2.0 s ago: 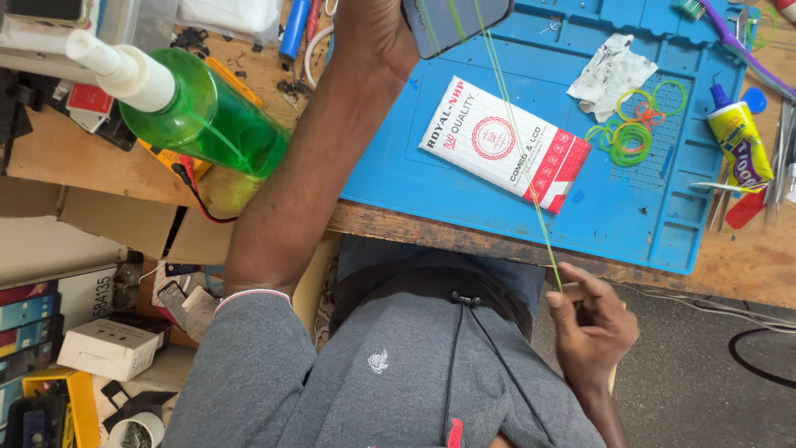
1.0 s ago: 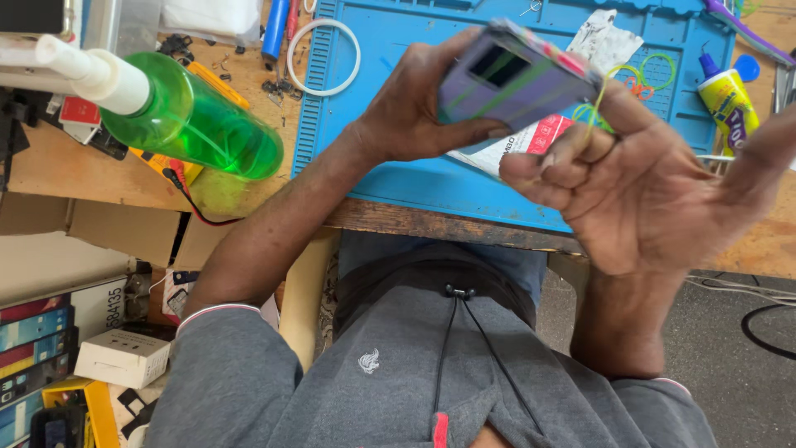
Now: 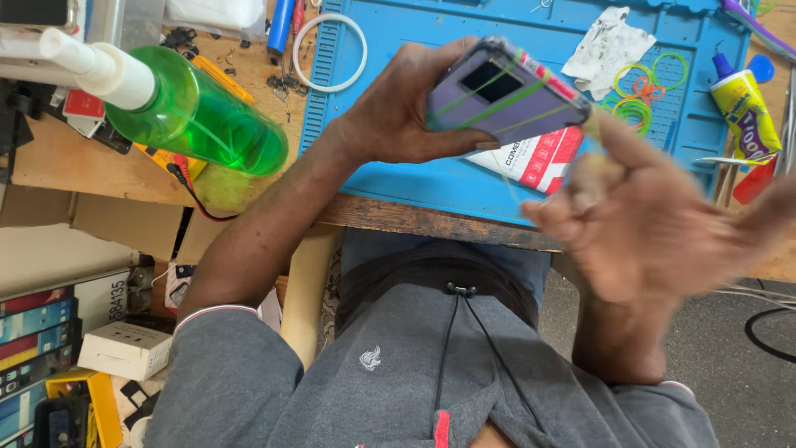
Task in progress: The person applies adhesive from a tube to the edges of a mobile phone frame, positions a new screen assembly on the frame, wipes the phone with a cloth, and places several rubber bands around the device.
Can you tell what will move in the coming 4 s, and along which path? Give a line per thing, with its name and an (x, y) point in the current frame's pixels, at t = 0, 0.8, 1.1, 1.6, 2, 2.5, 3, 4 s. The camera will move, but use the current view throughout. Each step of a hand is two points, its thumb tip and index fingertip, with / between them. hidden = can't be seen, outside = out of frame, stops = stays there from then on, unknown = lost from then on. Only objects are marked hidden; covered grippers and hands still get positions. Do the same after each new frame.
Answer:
smartphone: (507, 97) (444, 75) (507, 97) (504, 151) (510, 119) (480, 66) (523, 67) (502, 68)
yellow-green rubber band: (547, 162) (494, 193) (516, 178) (569, 165) (516, 125) (497, 59) (492, 71) (476, 75)
left hand: (494, 149)/(502, 76) (441, 50)/(442, 7) (492, 161)/(489, 93) (481, 179)/(501, 132) (489, 158)/(502, 102) (425, 22)/outside (470, 16)/outside (475, 31)/outside
right hand: outside/(576, 130) (618, 176)/(539, 186) (670, 166)/(517, 180) outside/(556, 141) (763, 149)/(622, 113) (456, 171)/(511, 81) (573, 115)/(549, 87) (506, 159)/(551, 87)

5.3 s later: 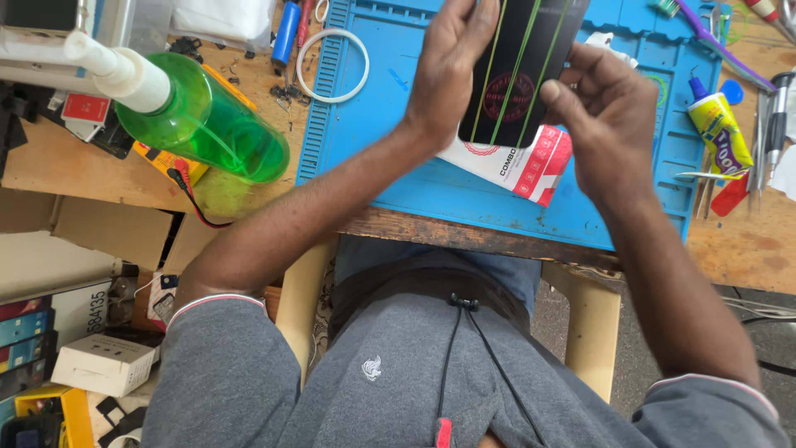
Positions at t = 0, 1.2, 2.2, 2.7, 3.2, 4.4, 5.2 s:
smartphone: (522, 60) hidden (479, 94) (478, 85) (488, 99) (492, 53) (482, 88)
yellow-green rubber band: (490, 65) hidden hidden hidden (492, 122) hidden hidden
yellow rubber band: (619, 97) (619, 97) (617, 55) (566, 81) (542, 80) (621, 178) (554, 140)
right hand: (543, 89)/(548, 52) (659, 80)/(650, 68) (621, 66)/(626, 66) (574, 95)/(582, 91) (551, 126)/(545, 132) (786, 297)/(715, 267) (552, 269)/(544, 196)

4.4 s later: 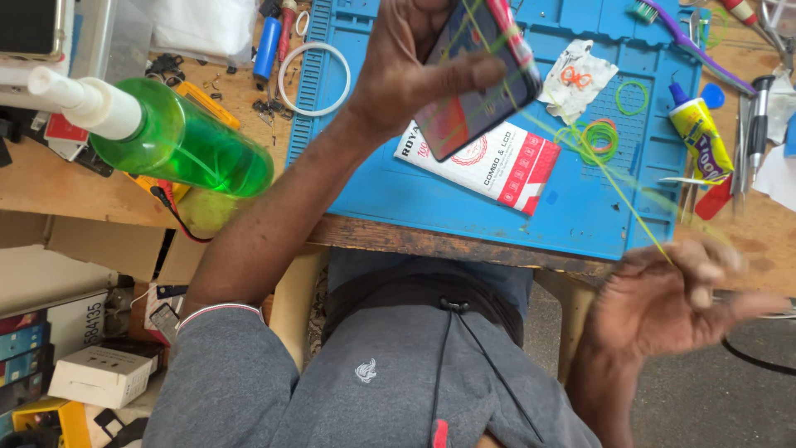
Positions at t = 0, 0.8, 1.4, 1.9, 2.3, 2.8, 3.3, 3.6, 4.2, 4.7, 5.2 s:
smartphone: (479, 72) (472, 103) (503, 93) (455, 131) (493, 126) (456, 83) (457, 83) (443, 119) (467, 129) (472, 129) (485, 118)
yellow-green rubber band: hidden hidden hidden hidden (505, 145) (472, 120) (446, 100) (441, 145) hidden hidden hidden
yellow rubber band: (616, 187) (545, 155) (563, 200) (560, 159) (552, 87) (472, 63) (411, 44) (381, 112) (388, 110) (393, 113) hidden
green rubber band: (631, 98) (631, 98) (631, 98) (631, 98) (631, 98) (631, 98) (658, 74) (591, 114) (554, 102) (548, 127) (556, 124)
left hand: (502, 83)/(496, 45) (522, 124)/(509, 73) (529, 126)/(520, 58) (530, 165)/(520, 140) (540, 113)/(542, 56) (459, 26)/(457, 6) (433, 58)/(404, 15) (429, 108)/(422, 50) (494, 131)/(510, 116) (515, 131)/(546, 100) (513, 86)/(530, 57)
right hand: (780, 310)/(708, 280) (541, 287)/(536, 210) (719, 283)/(636, 252) (593, 218)/(559, 159) (594, 149)/(606, 122) (682, 89)/(680, 69) (667, 96)/(662, 97) (597, 122)/(596, 112) (537, 140)/(549, 113) (557, 140)/(558, 135) (550, 177)/(551, 171)

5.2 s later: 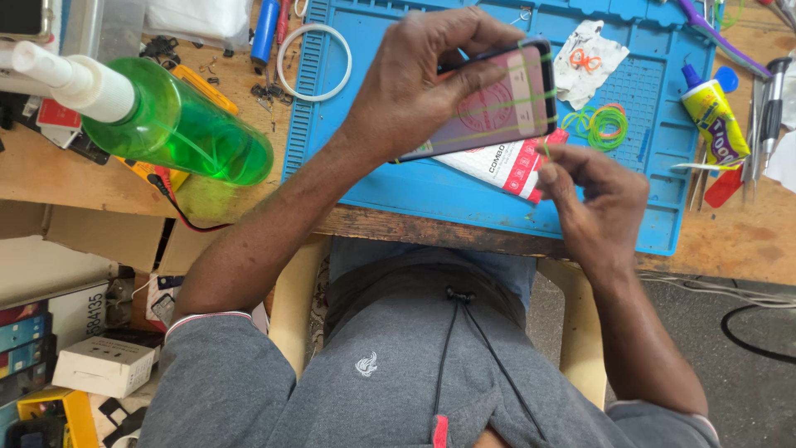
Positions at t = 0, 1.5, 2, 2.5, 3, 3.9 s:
smartphone: (475, 103) (436, 118) (443, 96) (514, 138) (478, 130) (440, 104)
yellow rubber band: hidden (353, 100) (370, 147) (363, 133) (356, 119) (340, 53)
green rubber band: (547, 106) (551, 134) (510, 151) (561, 187) (510, 171) (553, 160)
left hand: (502, 69)/(519, 38) (505, 134)/(502, 121) (491, 100)/(482, 67) (535, 169)/(529, 120) (501, 146)/(494, 109) (506, 162)/(498, 129)
right hand: (545, 162)/(545, 156) (683, 181)/(532, 139) (515, 235)/(515, 221) (720, 237)/(596, 177) (478, 289)/(480, 206) (704, 202)/(549, 155)

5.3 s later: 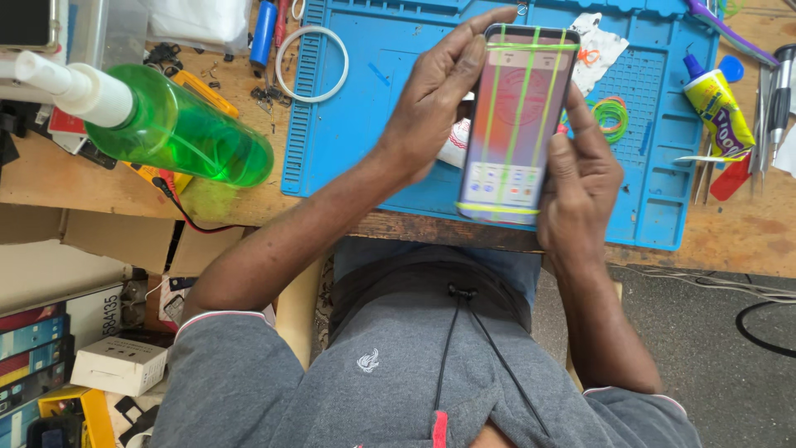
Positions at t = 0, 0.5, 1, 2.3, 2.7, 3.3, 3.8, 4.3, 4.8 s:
smartphone: (516, 122) (521, 141) (535, 114) (460, 72) (465, 76) (458, 80) (471, 86) (479, 70) (506, 109)
yellow-green rubber band: (545, 124) (550, 141) hidden (435, 71) (441, 74) (434, 78) (445, 81) (448, 69) hidden
yellow rubber band: (499, 209) (520, 225) (589, 164) hidden hidden hidden hidden hidden hidden
green rubber band: (532, 47) (522, 59) (468, 67) (448, 156) (455, 159) (447, 160) (451, 163) (475, 155) hidden
green rubber band: hidden hidden hidden hidden hidden (636, 101) (639, 75) (585, 87) (559, 83)
left hand: (490, 60)/(510, 16) (480, 73)/(501, 37) (451, 63)/(485, 57) (386, 56)/(490, 60) (412, 51)/(494, 59) (409, 47)/(488, 57) (449, 62)/(477, 58) (448, 52)/(476, 46) (489, 108)/(496, 56)
right hand: (550, 135)/(566, 84) (562, 142)/(567, 99) (632, 78)/(589, 65) (624, 57)/(614, 42) (647, 105)/(648, 91) (662, 99)/(653, 87) (637, 78)/(644, 75) (595, 106)/(588, 94) (555, 113)/(564, 94)

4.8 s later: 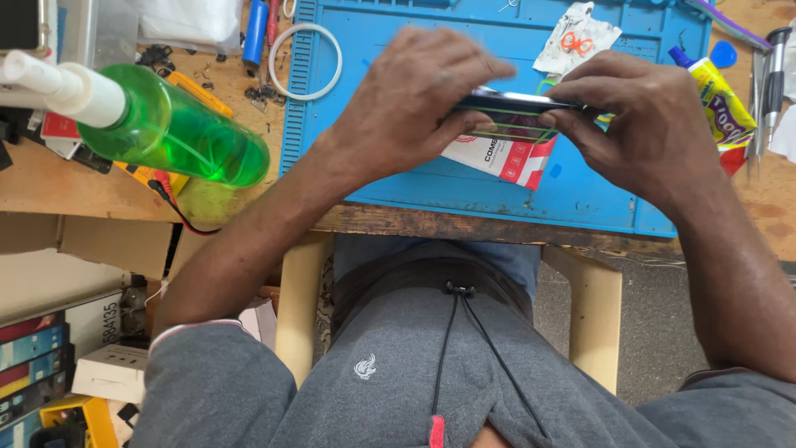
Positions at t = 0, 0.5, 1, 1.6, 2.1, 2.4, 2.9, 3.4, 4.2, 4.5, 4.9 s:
smartphone: (498, 115) (496, 115) (494, 121) (485, 114) (491, 107) (476, 101) (447, 65) (487, 159) (471, 97) (461, 163) (441, 107)
yellow rubber band: hidden hidden hidden (407, 167) (419, 162) (406, 170) (397, 156) (403, 162) (414, 173) (389, 169) (363, 165)
green rubber band: hidden hidden hidden (552, 93) (558, 79) (531, 55) (491, 16) (491, 44) (491, 88) (494, 84) (497, 79)
green rubber band: (550, 87) (560, 85) (545, 104) (508, 107) (512, 104) (488, 94) (595, 185) (482, 203) (553, 205) (509, 196) (500, 183)
left hand: (481, 114)/(486, 63) (494, 112)/(510, 77) (503, 109)/(535, 84) (487, 90)/(496, 61) (492, 92)/(507, 52) (499, 114)/(497, 67) (466, 87)/(459, 44) (488, 179)/(492, 148) (474, 152)/(463, 100) (472, 183)/(475, 168) (457, 145)/(464, 101)
right hand: (547, 118)/(555, 98) (574, 82)/(585, 57) (569, 109)/(570, 103) (507, 157)/(498, 163) (524, 138)/(511, 147) (524, 154)/(518, 160) (786, 288)/(708, 274) (511, 241)/(501, 185) (729, 270)/(632, 224) (536, 296)/(519, 187) (501, 250)/(514, 235)

